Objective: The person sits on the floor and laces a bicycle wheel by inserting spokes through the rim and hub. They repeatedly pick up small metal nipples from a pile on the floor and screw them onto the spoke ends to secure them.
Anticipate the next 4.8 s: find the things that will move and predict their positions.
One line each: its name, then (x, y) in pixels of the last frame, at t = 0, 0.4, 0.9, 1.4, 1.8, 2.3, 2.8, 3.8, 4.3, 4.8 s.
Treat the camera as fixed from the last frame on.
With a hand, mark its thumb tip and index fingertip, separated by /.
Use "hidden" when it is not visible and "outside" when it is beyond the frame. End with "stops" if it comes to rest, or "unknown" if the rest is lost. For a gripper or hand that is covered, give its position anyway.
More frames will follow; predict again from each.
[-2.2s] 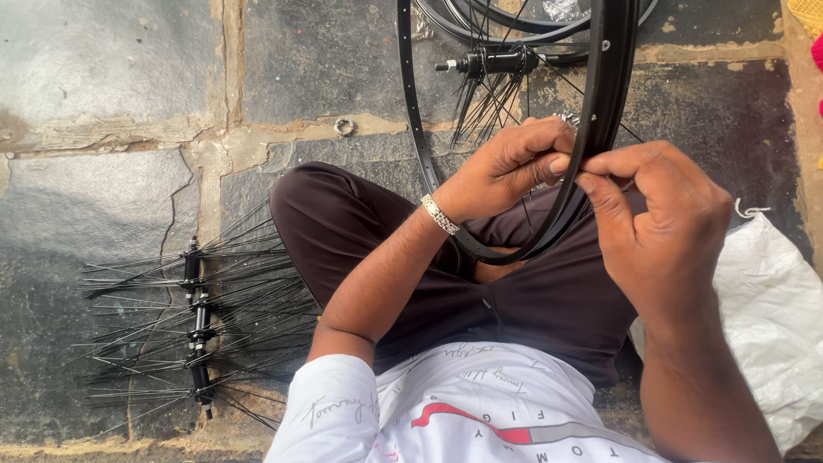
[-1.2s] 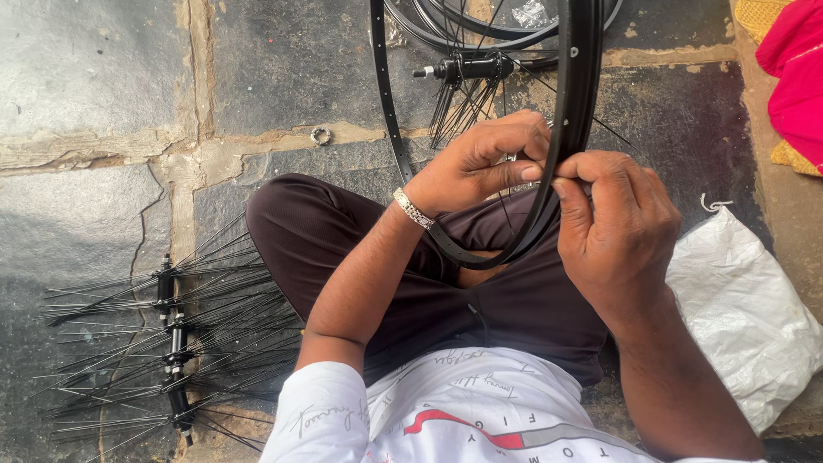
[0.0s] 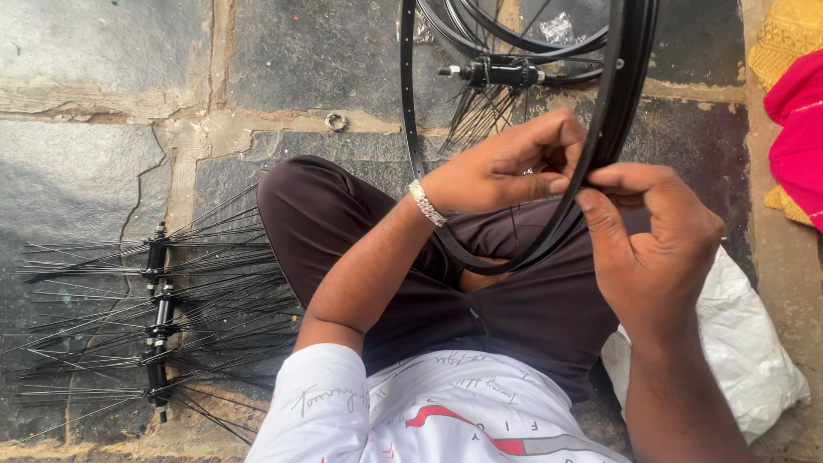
black bicycle wheel with hub and spokes: (517, 90) (504, 92) (499, 87) (501, 91) (505, 140) (526, 154) (532, 92) (522, 60) (540, 65) (533, 83)
small silver spoke nipple: hidden hidden hidden hidden hidden hidden hidden (547, 124) (567, 136) (550, 113)
left hand: (569, 192)/(569, 169) (558, 184)/(551, 171) (561, 185)/(566, 165) (561, 189)/(566, 173) (562, 185)/(560, 174) (571, 180)/(577, 166) (540, 173)/(528, 167) (562, 180)/(563, 175) (577, 204)/(571, 196) (561, 201)/(557, 190)
right hand: (581, 185)/(599, 177) (570, 184)/(584, 182) (570, 180)/(591, 184) (579, 193)/(588, 191) (598, 231)/(602, 222) (472, 273)/(470, 267) (539, 203)/(531, 199) (510, 181)/(513, 173) (523, 183)/(525, 176) (601, 221)/(599, 214)

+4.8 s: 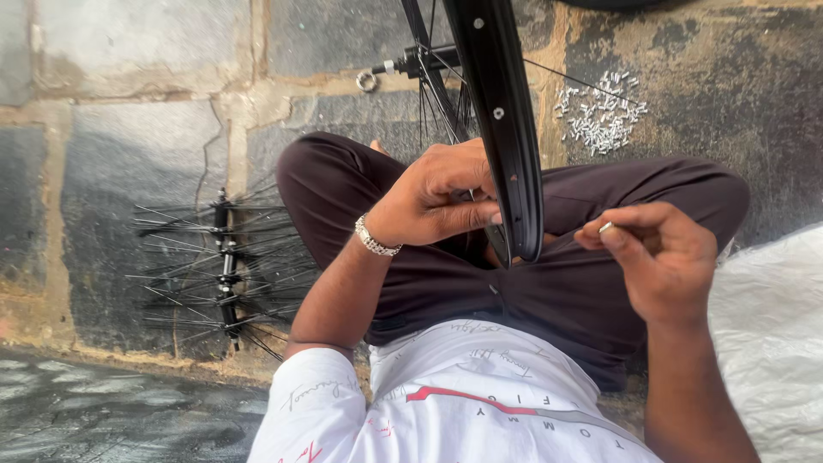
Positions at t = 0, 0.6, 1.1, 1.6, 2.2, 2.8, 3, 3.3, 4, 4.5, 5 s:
black bicycle wheel with hub and spokes: (473, 77) (458, 92) (445, 95) (433, 98) (432, 93) (433, 91) (432, 88) (435, 88) (438, 87) stops
small silver spoke nipple: (499, 113) (499, 123) (498, 128) (497, 130) (502, 133) (506, 134) (504, 130) (512, 130) (517, 128) stops
small silver spoke nipple: (606, 228) (520, 240) (507, 251) (496, 258) (499, 254) (502, 251) (503, 250) (506, 252) hidden hidden hidden
left hand: (507, 224)/(507, 208) (502, 237)/(511, 222) (495, 243)/(504, 230) (493, 248)/(502, 232) (496, 249)/(502, 236) (496, 250)/(507, 231) (491, 242)/(510, 223) (501, 243)/(509, 226) (502, 244)/(512, 226) (505, 239)/(519, 222) (506, 242)/(525, 224)
right hand: (606, 229)/(607, 218) (520, 245)/(538, 239) (503, 246)/(518, 238) (494, 245)/(504, 241) (516, 243)/(517, 241) (512, 242)/(519, 243) (507, 245)/(516, 239) (511, 241)/(523, 240) (521, 244)/(524, 236) (510, 242)/(527, 241) (520, 242)/(527, 239)

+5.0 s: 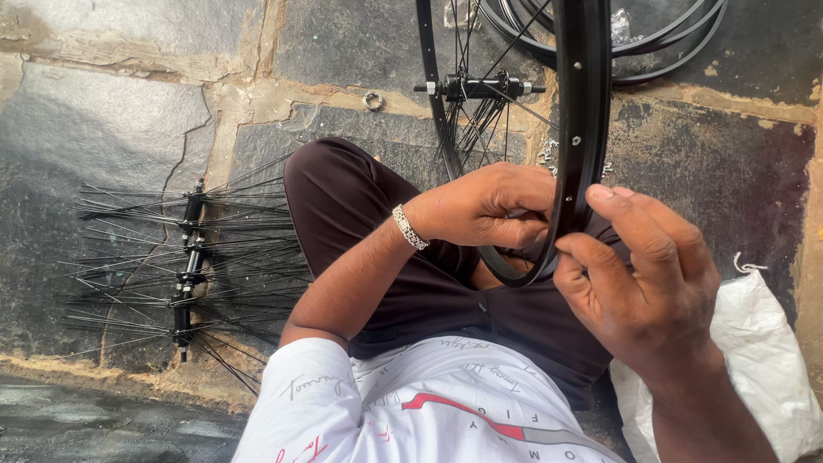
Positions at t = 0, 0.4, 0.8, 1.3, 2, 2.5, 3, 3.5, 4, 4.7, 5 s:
black bicycle wheel with hub and spokes: (509, 98) (509, 99) (507, 97) (504, 96) (506, 90) (537, 84) (524, 96) (538, 96) (536, 85) (542, 47) (534, 58)
left hand: (544, 239)/(559, 225) (547, 238)/(560, 223) (542, 237)/(553, 222) (543, 229)/(545, 223) (559, 213)/(569, 179) (410, 283)/(404, 271) (332, 302)/(319, 300) (389, 250)/(365, 255) (564, 175)/(563, 180) (554, 168)/(576, 165) (541, 147)/(564, 139)
right hand: (564, 236)/(574, 233) (563, 234)/(576, 235) (555, 237)/(578, 235) (522, 282)/(558, 246) (495, 270)/(502, 257) (571, 212)/(585, 195) (562, 229)/(574, 213) (557, 236)/(575, 210) (574, 275)/(590, 229) (565, 178)/(565, 173) (576, 176)/(575, 175)

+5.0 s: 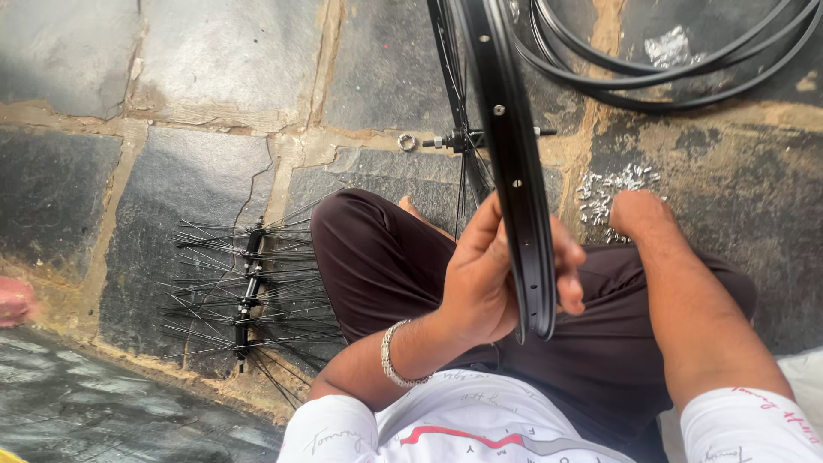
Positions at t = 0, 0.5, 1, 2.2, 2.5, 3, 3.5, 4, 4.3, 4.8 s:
black bicycle wheel with hub and spokes: (495, 141) (472, 148) (447, 157) (426, 162) (449, 157) (480, 149) (478, 150) (465, 146) (452, 150) (466, 149)
small silver spoke nipple: hidden hidden (625, 286) hidden hidden (562, 251) (552, 255) (542, 260) (536, 263) hidden
left hand: (501, 230)/(529, 221) (487, 226)/(511, 243) (469, 224)/(495, 241) (477, 225)/(499, 244) (506, 231)/(533, 234) (471, 242)/(469, 201) (543, 252)/(556, 233) (516, 262)/(527, 242) (494, 267)/(515, 241) (513, 276)/(528, 259)
right hand: (624, 215)/(624, 213) (634, 196)/(638, 188) (626, 291)/(635, 283) (451, 262)/(486, 201) (538, 254)/(546, 217) (580, 267)/(579, 243) (581, 256)/(603, 263) (561, 274)/(565, 259) (552, 278)/(551, 272) (551, 283)/(575, 282)

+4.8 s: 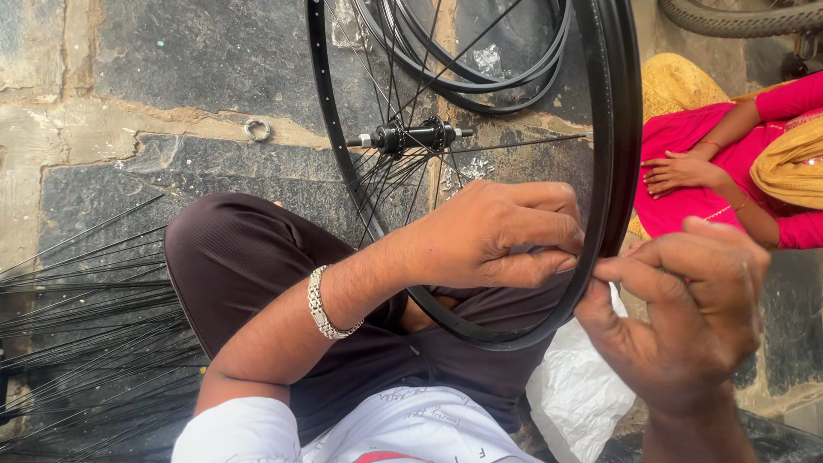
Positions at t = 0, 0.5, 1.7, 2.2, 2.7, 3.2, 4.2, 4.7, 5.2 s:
black bicycle wheel with hub and spokes: (460, 141) (462, 142) (460, 142) (457, 142) (466, 140) (474, 143) (474, 146) (481, 138) (464, 131)
left hand: (564, 273)/(569, 254) (568, 274)/(569, 256) (564, 253)/(578, 241) (572, 266)/(571, 241) (579, 265)/(579, 241) (579, 268)/(586, 249) (584, 218)/(585, 200) (404, 129)/(381, 131) (392, 175)/(375, 178)
right hand: (578, 272)/(606, 267) (580, 280)/(606, 270) (593, 267)/(619, 260) (583, 275)/(608, 261) (601, 270)/(624, 257) (615, 277)/(633, 260) (485, 306)/(517, 263) (490, 250)/(499, 244) (501, 248)/(506, 244)

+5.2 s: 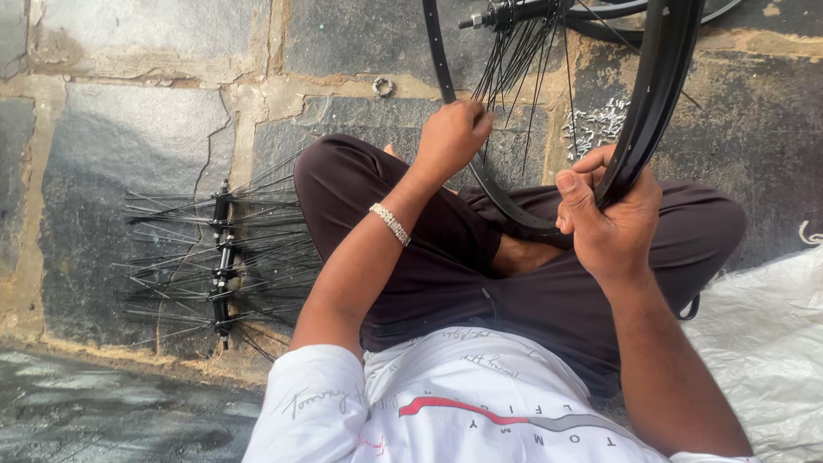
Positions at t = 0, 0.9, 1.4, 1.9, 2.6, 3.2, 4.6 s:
black bicycle wheel with hub and spokes: (553, 51) (534, 60) (540, 62) (539, 61) (522, 58) (556, 59) (521, 72)
left hand: (492, 118)/(478, 124) (478, 80)/(492, 64) (473, 64)/(481, 57) (483, 90)/(486, 85) (554, 189)/(567, 169) (560, 149)/(569, 130) (561, 177)/(551, 180)
right hand: (564, 175)/(578, 173) (537, 205)/(526, 186) (541, 202)/(530, 187) (555, 189)/(543, 173) (569, 185)/(560, 157) (518, 227)/(519, 208) (514, 87)/(539, 85)

